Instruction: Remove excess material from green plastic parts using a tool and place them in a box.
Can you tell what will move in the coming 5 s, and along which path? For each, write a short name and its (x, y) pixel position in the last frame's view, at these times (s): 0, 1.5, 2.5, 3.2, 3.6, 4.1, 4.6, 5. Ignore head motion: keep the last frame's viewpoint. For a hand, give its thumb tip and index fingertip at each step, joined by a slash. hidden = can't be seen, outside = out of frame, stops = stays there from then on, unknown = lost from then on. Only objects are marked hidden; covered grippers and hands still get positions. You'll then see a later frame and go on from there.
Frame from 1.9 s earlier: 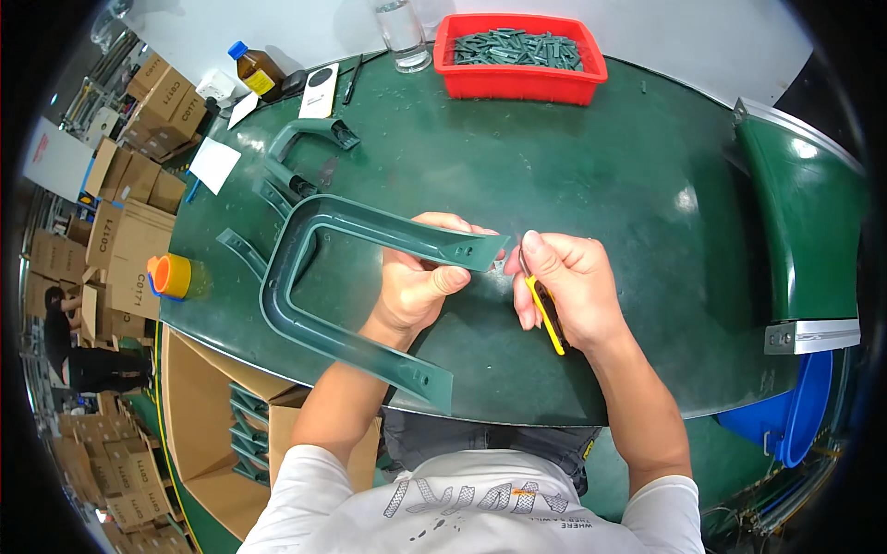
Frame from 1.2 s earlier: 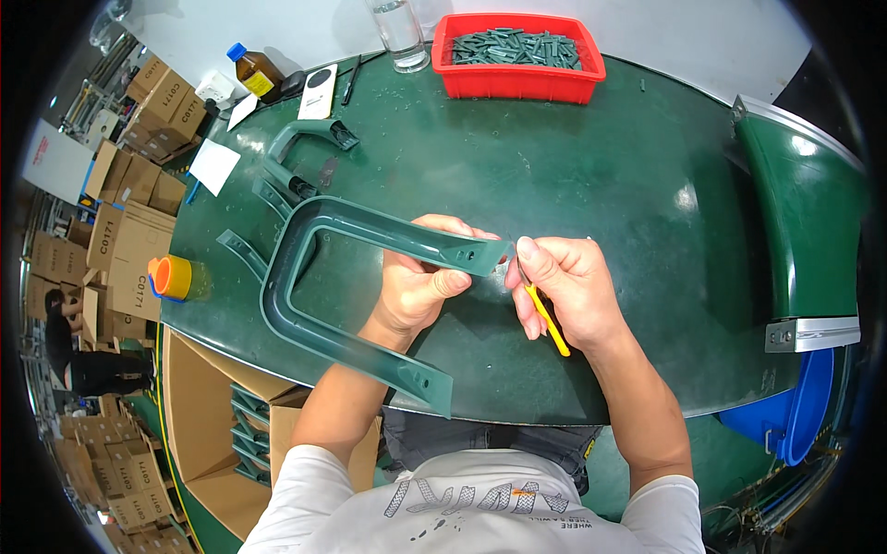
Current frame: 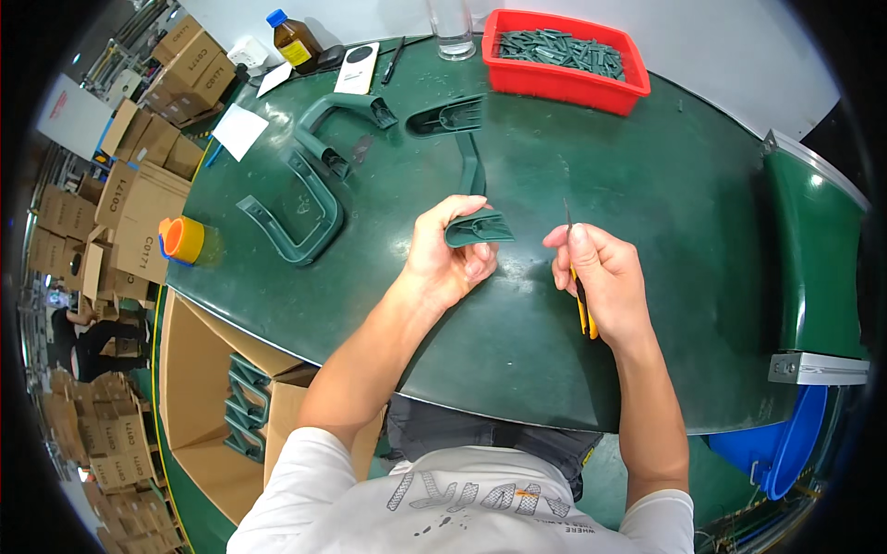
green U-shaped plastic part: (470, 166) (526, 154) (155, 370) (276, 461) (269, 466) (269, 466) (269, 466) hidden
yellow utility knife: (581, 294) (598, 337) (620, 274) (617, 266) (599, 216) (605, 222) (610, 227) (601, 248)
flat cardboard divider sheet: hidden hidden outside outside outside outside outside (215, 467)
left hand: (472, 196)/(492, 216) (514, 243)/(514, 255) (216, 400)/(215, 402) (310, 493)/(310, 503) (239, 470)/(240, 469) outside outside (277, 385)/(274, 382)
right hand: (572, 226)/(548, 248) (573, 259)/(577, 288) (598, 209)/(588, 218) (597, 206)/(592, 214) (580, 183)/(576, 195) (578, 189)/(570, 201) (586, 172)/(574, 177) (583, 190)/(572, 199)

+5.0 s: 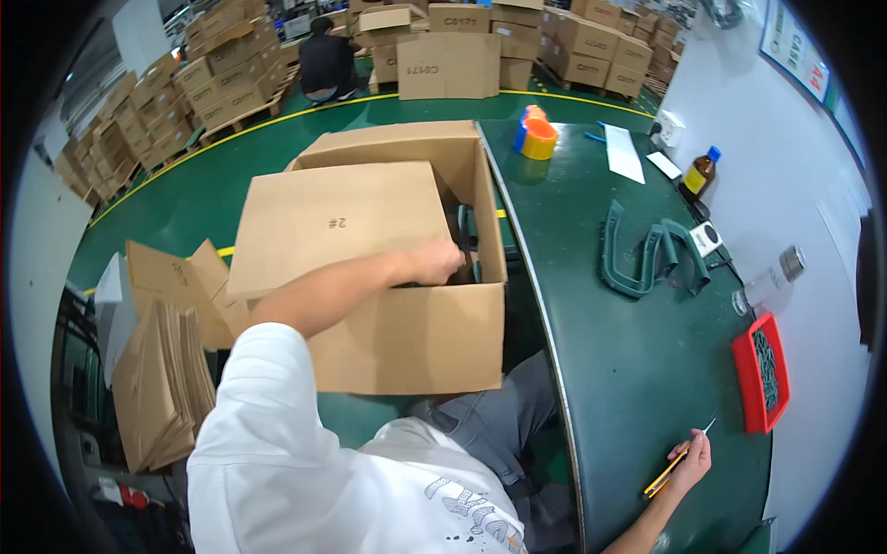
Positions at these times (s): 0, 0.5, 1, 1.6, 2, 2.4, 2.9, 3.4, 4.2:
yellow utility knife: (671, 468) (667, 479) (652, 308) (665, 403) (678, 439) (686, 469) (690, 479) (724, 457) (685, 456)
green U-shaped plastic part: (626, 284) (626, 284) (626, 284) (622, 362) (678, 430) (679, 446) (670, 407) (633, 434) (705, 333)
flat cardboard divider sheet: (340, 224) (398, 231) (419, 242) stops
left hand: (450, 272)/(450, 268) (451, 264)/(452, 244) (436, 252)/(435, 227) (659, 277)/(651, 286) (727, 360)/(711, 379) (733, 392)/(723, 396) (705, 331)/(694, 336) (711, 350)/(714, 384) (686, 411)/(696, 391)
right hand: (702, 434)/(692, 432) (695, 444)/(683, 445) (637, 302)/(648, 295) (652, 370)/(664, 369) (704, 427)/(710, 424) (707, 438)/(701, 439) (699, 443)/(704, 448) (720, 429)/(717, 432) (687, 432)/(690, 436)

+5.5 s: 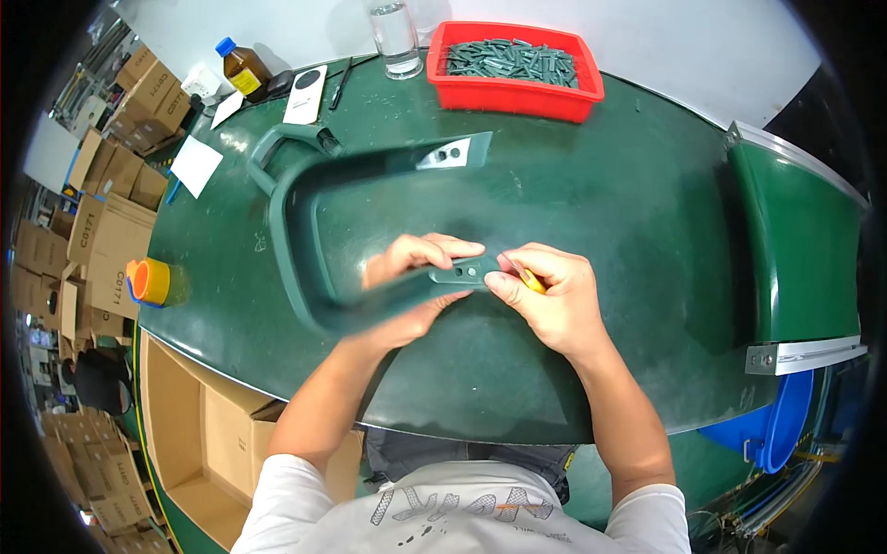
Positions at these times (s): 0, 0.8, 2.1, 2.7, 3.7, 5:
yellow utility knife: (531, 280) (512, 284) (518, 290) (524, 288) (512, 297) hidden
green U-shaped plastic part: (298, 249) (389, 376) (406, 374) (385, 413) (382, 411) (293, 424)
left hand: (473, 291)/(448, 257) (445, 269)/(457, 251) (433, 270)/(451, 259) (431, 278)/(433, 265) (422, 280)/(419, 265) (426, 286)/(397, 251)
right hand: (491, 280)/(501, 262) (491, 271)/(499, 302) (491, 261)/(495, 295) (499, 260)/(500, 289) (483, 270)/(495, 296) (514, 240)/(519, 277)

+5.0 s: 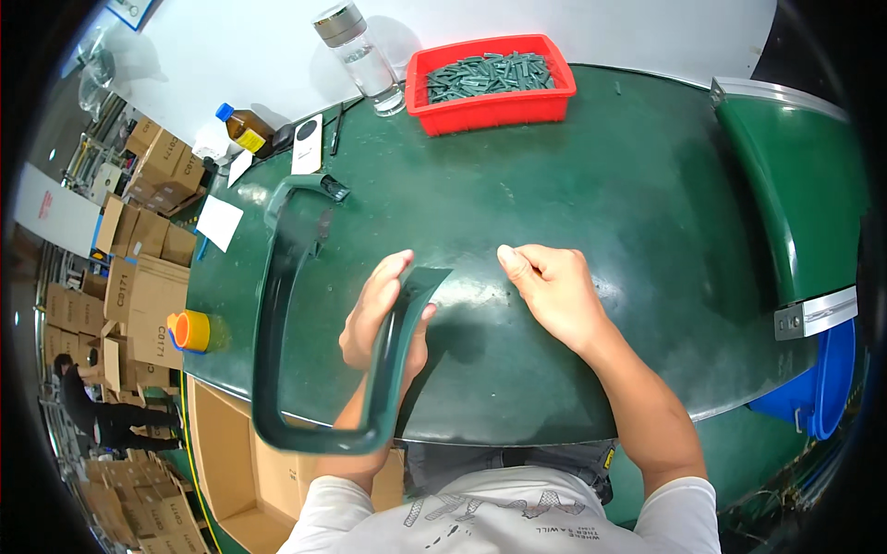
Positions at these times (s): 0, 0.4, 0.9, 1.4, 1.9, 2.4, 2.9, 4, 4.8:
yellow utility knife: hidden (511, 289) (502, 291) (521, 266) (537, 243) (544, 238) (575, 277) (580, 292) (600, 264)
green U-shaped plastic part: (319, 435) (301, 251) (310, 243) (320, 236) (338, 228) (345, 230) (342, 230) (342, 227) (180, 420)
left hand: (428, 304)/(393, 277) (432, 306)/(430, 262) unknown
right hand: (506, 249)/(522, 283) (494, 288)/(502, 283) (486, 298)/(497, 283) (520, 248)/(531, 254) (525, 241)/(532, 248) (532, 231)/(542, 240) (563, 206)/(543, 243) (565, 224)/(556, 270) (584, 190)/(567, 219)

